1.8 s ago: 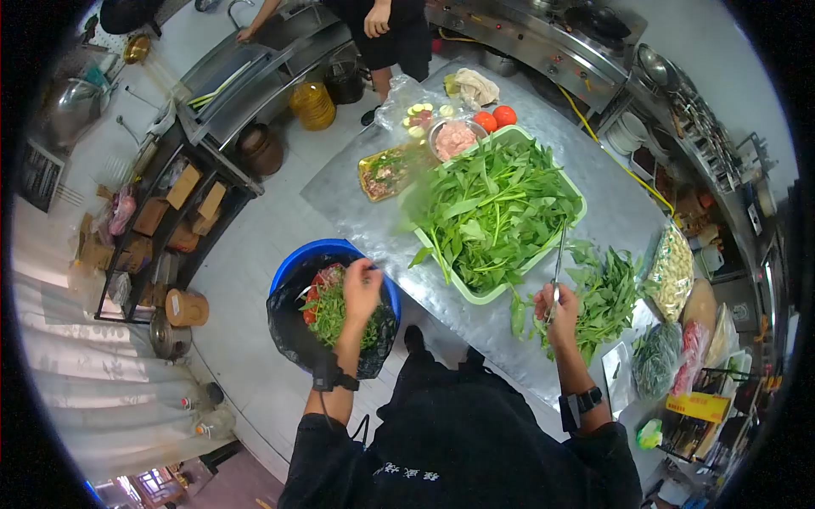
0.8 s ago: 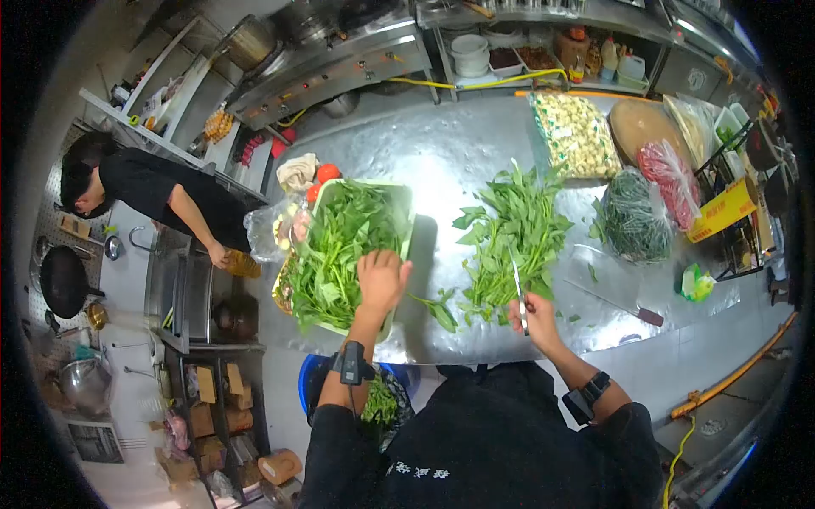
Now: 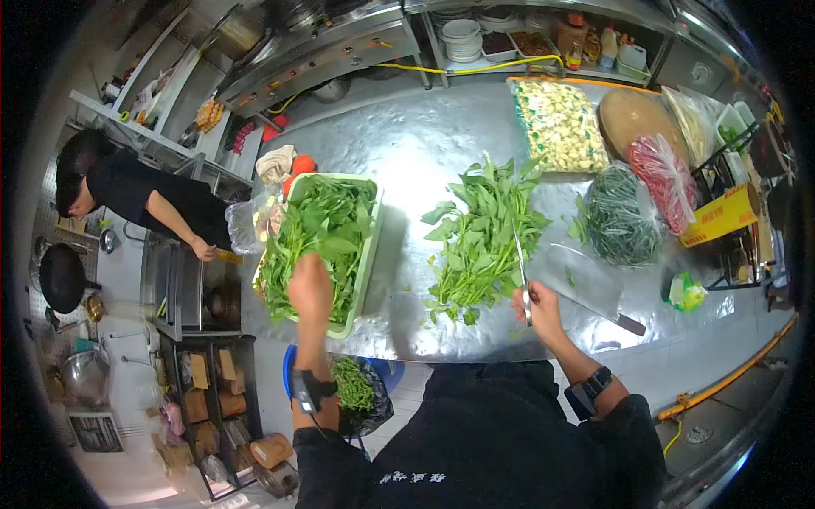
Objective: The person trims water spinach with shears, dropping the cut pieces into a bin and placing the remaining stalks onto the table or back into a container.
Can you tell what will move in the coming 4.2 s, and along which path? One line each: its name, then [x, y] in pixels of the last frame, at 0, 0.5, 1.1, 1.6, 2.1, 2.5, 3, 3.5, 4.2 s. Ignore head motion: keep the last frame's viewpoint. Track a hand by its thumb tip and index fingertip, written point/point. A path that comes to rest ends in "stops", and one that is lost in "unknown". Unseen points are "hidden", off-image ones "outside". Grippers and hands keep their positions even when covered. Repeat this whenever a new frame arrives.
metal kitchen shears: [523, 281] [547, 305] [543, 299] [547, 294] [538, 296] [486, 295] [358, 302] [318, 304] [309, 323]
small bunch of water spinach: hidden hidden [473, 236] [452, 250] [437, 232] [381, 221] [280, 259] [247, 282] [246, 281]
left hand: [321, 264]/[319, 256] [485, 293]/[476, 272] [452, 263]/[451, 259] [445, 281]/[436, 273] [418, 256]/[418, 258] [352, 267]/[359, 263] [276, 304]/[277, 299] [250, 305]/[251, 304] [257, 301]/[257, 299]
right hand: [516, 293]/[516, 296] [539, 311]/[539, 317] [536, 305]/[536, 310] [538, 301]/[540, 308] [531, 302]/[533, 308] [487, 313]/[489, 317] [361, 319]/[375, 324] [317, 317]/[332, 322] [310, 334]/[331, 340]

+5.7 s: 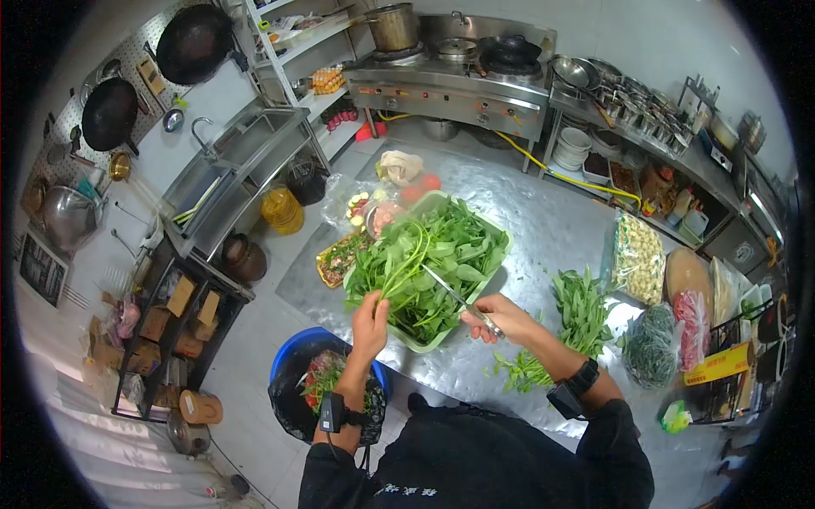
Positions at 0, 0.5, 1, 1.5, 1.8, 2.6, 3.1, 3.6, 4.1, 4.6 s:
metal kitchen shears: [463, 303] [460, 304] [462, 295] [446, 322] [446, 323] [498, 304] [558, 298] [604, 372] [605, 386] [579, 381]
small bunch of water spinach: [395, 265] [397, 275] [391, 277] [388, 280] [389, 282] [308, 355] hidden hidden hidden hidden
large bunch of water spinach: hidden hidden hidden hidden hidden hidden hidden [578, 334] [588, 326] [562, 317]
left hand: [386, 302]/[383, 294] [391, 309]/[390, 298] [386, 304]/[385, 297] [393, 298]/[388, 289] [400, 300]/[394, 289] [309, 360]/[307, 357] [353, 375]/[350, 371] [550, 375]/[548, 361] [548, 354]/[543, 342] [526, 334]/[526, 331]
right hand: [462, 312]/[475, 328] [458, 318]/[469, 327] [459, 306]/[469, 320] [444, 334]/[455, 346] [443, 332]/[454, 346] [494, 312]/[494, 323] [554, 301]/[546, 315] [600, 374]/[590, 386] [602, 389]/[592, 398] [576, 383]/[573, 394]

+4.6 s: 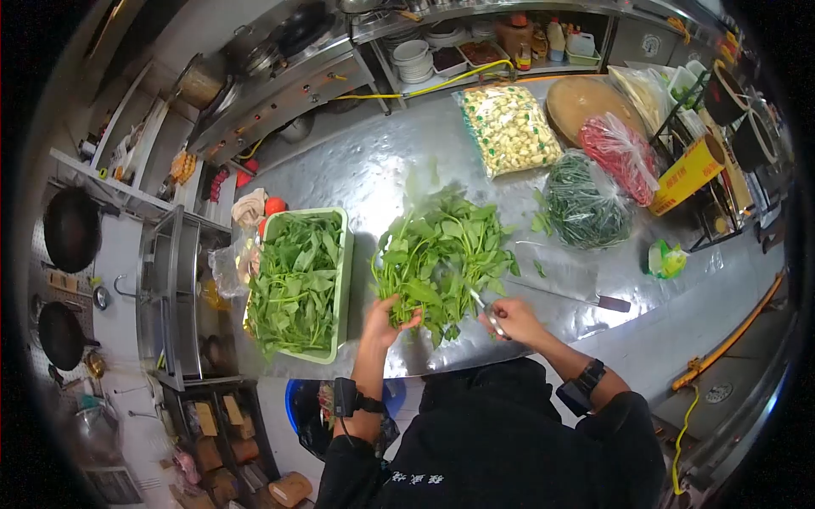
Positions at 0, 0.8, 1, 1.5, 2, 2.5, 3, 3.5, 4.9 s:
metal kitchen shears: [485, 310] [472, 312] [472, 315] [473, 315] [449, 281] [320, 316] [291, 336] [291, 329] [300, 321]
large bunch of water spinach: [418, 261] [412, 278] [414, 278] [410, 270] [303, 262] [222, 289] [215, 313] stops
left hand: [398, 297]/[401, 291] [419, 321]/[419, 308] [424, 323]/[426, 308] [417, 312]/[417, 308] [336, 315]/[328, 304] [265, 332]/[254, 319] [247, 340]/[241, 332] [255, 335]/[247, 326] [257, 338]/[249, 331]
right hand: [480, 316]/[490, 325] [474, 323]/[491, 319] [477, 325]/[493, 324] [475, 327]/[489, 326] [452, 301]/[465, 304] [335, 340]/[354, 334] [295, 353]/[316, 354] [291, 344]/[313, 344] [295, 332]/[316, 337]

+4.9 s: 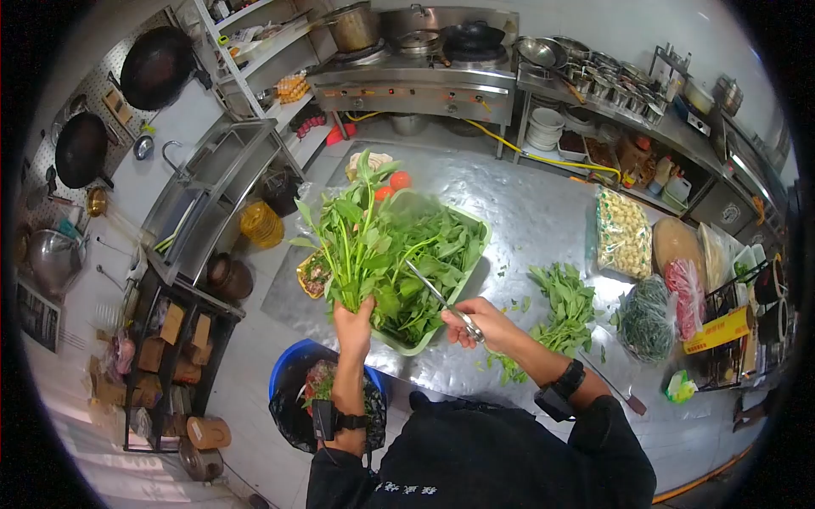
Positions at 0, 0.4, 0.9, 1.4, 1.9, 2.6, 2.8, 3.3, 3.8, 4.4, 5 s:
metal kitchen shears: [448, 305] [449, 305] [450, 310] [429, 333] [467, 301] [500, 284] [510, 276] [484, 270] [440, 238] [510, 283] [527, 297]
large bunch of water spinach: [355, 242] [357, 241] [351, 254] [352, 254] [350, 256] [411, 254] [421, 249] [409, 253] [326, 282] [420, 252] [442, 252]
broad water spinach leaf: hidden hidden [380, 283] [391, 281] [387, 285] [458, 294] [476, 316] hidden hidden hidden hidden
left hand: [369, 297]/[361, 285] [365, 296]/[357, 285] [358, 290]/[355, 286] [369, 289]/[362, 283] [366, 297]/[364, 290] [427, 301]/[423, 290] [431, 299]/[425, 285] [423, 306]/[413, 290] [354, 328]/[347, 316] [419, 310]/[414, 302] [429, 316]/[426, 303]
right hand: [443, 314]/[451, 328] [443, 315]/[451, 328] [446, 324]/[453, 338] [424, 341]/[437, 354] [455, 314]/[459, 319] [481, 308]/[488, 300] [493, 302]/[499, 297] [459, 299]/[468, 288] [421, 260]/[431, 256] [507, 297]/[507, 308] [526, 306]/[529, 325]

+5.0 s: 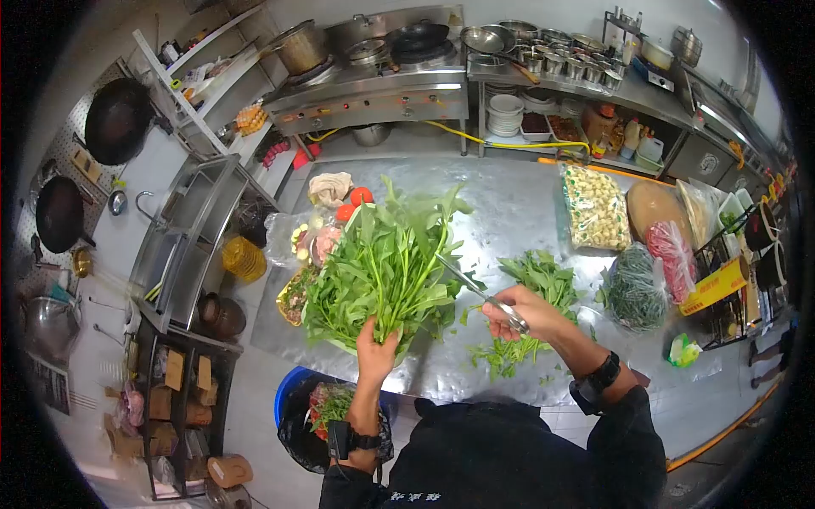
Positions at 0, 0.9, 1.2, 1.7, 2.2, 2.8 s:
metal kitchen shears: [485, 298] [427, 304] [413, 306] [410, 303] [428, 333] [461, 348]
large bunch of water spinach: [397, 265] [343, 292] [318, 298] [311, 297] [348, 277] [407, 256]
left hand: [395, 330]/[391, 318] [352, 347]/[346, 339] [324, 343]/[325, 337] [318, 338]/[320, 335] [353, 320]/[348, 312] [396, 296]/[399, 294]
right hand: [485, 307]/[493, 325] [425, 313]/[439, 329] [411, 315]/[424, 329] [409, 322]/[420, 331] [427, 350]/[438, 355] [462, 367]/[475, 372]

